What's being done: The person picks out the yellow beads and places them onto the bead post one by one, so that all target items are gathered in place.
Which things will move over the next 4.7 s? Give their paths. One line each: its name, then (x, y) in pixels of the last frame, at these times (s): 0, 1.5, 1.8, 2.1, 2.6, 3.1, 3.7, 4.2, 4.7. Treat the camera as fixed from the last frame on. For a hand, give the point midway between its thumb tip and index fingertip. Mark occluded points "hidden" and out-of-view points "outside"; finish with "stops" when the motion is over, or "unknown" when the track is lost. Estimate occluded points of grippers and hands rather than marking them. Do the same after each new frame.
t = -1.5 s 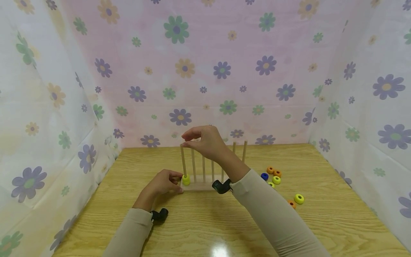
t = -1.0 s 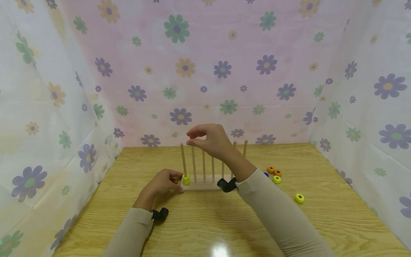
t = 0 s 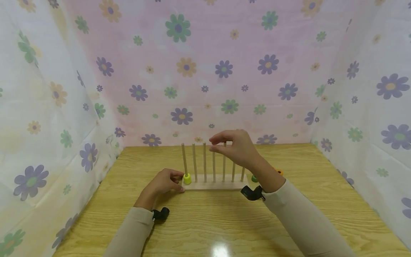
right hand: (213, 146) (250, 166) (264, 164) (275, 165) (283, 170) (284, 178) (284, 181) stops

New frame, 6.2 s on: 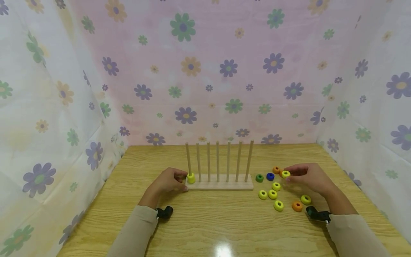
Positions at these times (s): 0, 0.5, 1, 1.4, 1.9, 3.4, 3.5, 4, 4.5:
yellow bead: (286, 174) (286, 169) (284, 160) (282, 154) (276, 148) (253, 139) (251, 139) (241, 139) (230, 137)
right hand: (290, 175) (290, 171) (288, 162) (286, 156) (281, 151) (258, 142) (256, 142) (246, 141) (234, 140)

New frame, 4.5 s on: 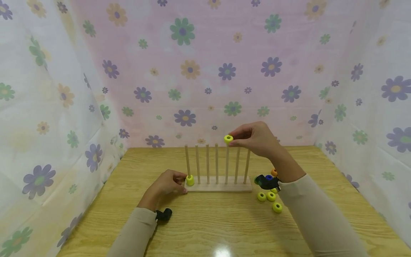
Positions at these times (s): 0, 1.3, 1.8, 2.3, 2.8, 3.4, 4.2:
yellow bead: (229, 139) (198, 138) (192, 138) (187, 138) (186, 140) (185, 142) (185, 144)
right hand: (233, 142) (202, 141) (196, 140) (190, 140) (190, 142) stops

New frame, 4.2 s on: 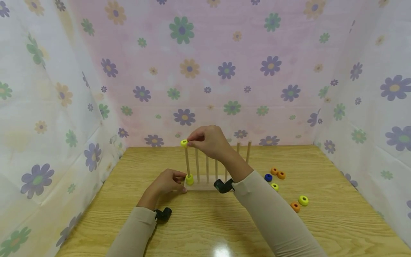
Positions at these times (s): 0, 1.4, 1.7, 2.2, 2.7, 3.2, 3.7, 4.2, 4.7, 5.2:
yellow bead: (184, 143) (189, 173) stops
right hand: (190, 144) (198, 142) (203, 145) (218, 155) (236, 165) (249, 169) (266, 171) (275, 173) (277, 182) (278, 187)

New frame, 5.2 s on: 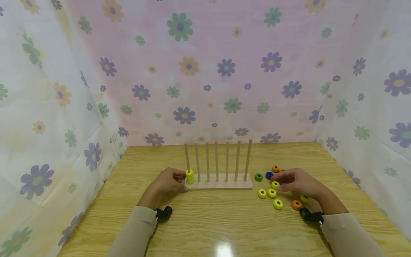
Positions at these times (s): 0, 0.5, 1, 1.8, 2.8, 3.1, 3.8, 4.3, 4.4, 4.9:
yellow bead: (275, 185) (275, 185) (275, 185) (275, 185) (271, 173) (271, 170) (271, 163) (268, 160) (268, 158) (259, 151)
right hand: (280, 185) (280, 186) (278, 186) (277, 185) (276, 174) (274, 171) (275, 166) (273, 163) (272, 161) (264, 153)

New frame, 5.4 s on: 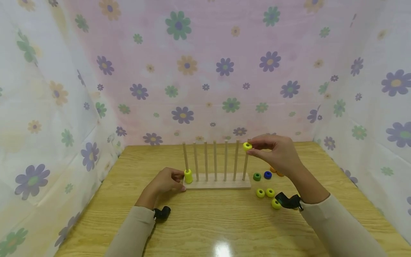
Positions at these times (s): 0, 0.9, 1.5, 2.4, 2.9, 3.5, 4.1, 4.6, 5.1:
yellow bead: (247, 146) (229, 139) (218, 138) (204, 138) (196, 140) (188, 140) (184, 140) stops
right hand: (253, 150) (234, 141) (222, 141) (208, 140) (200, 141) (192, 142) (188, 141) stops

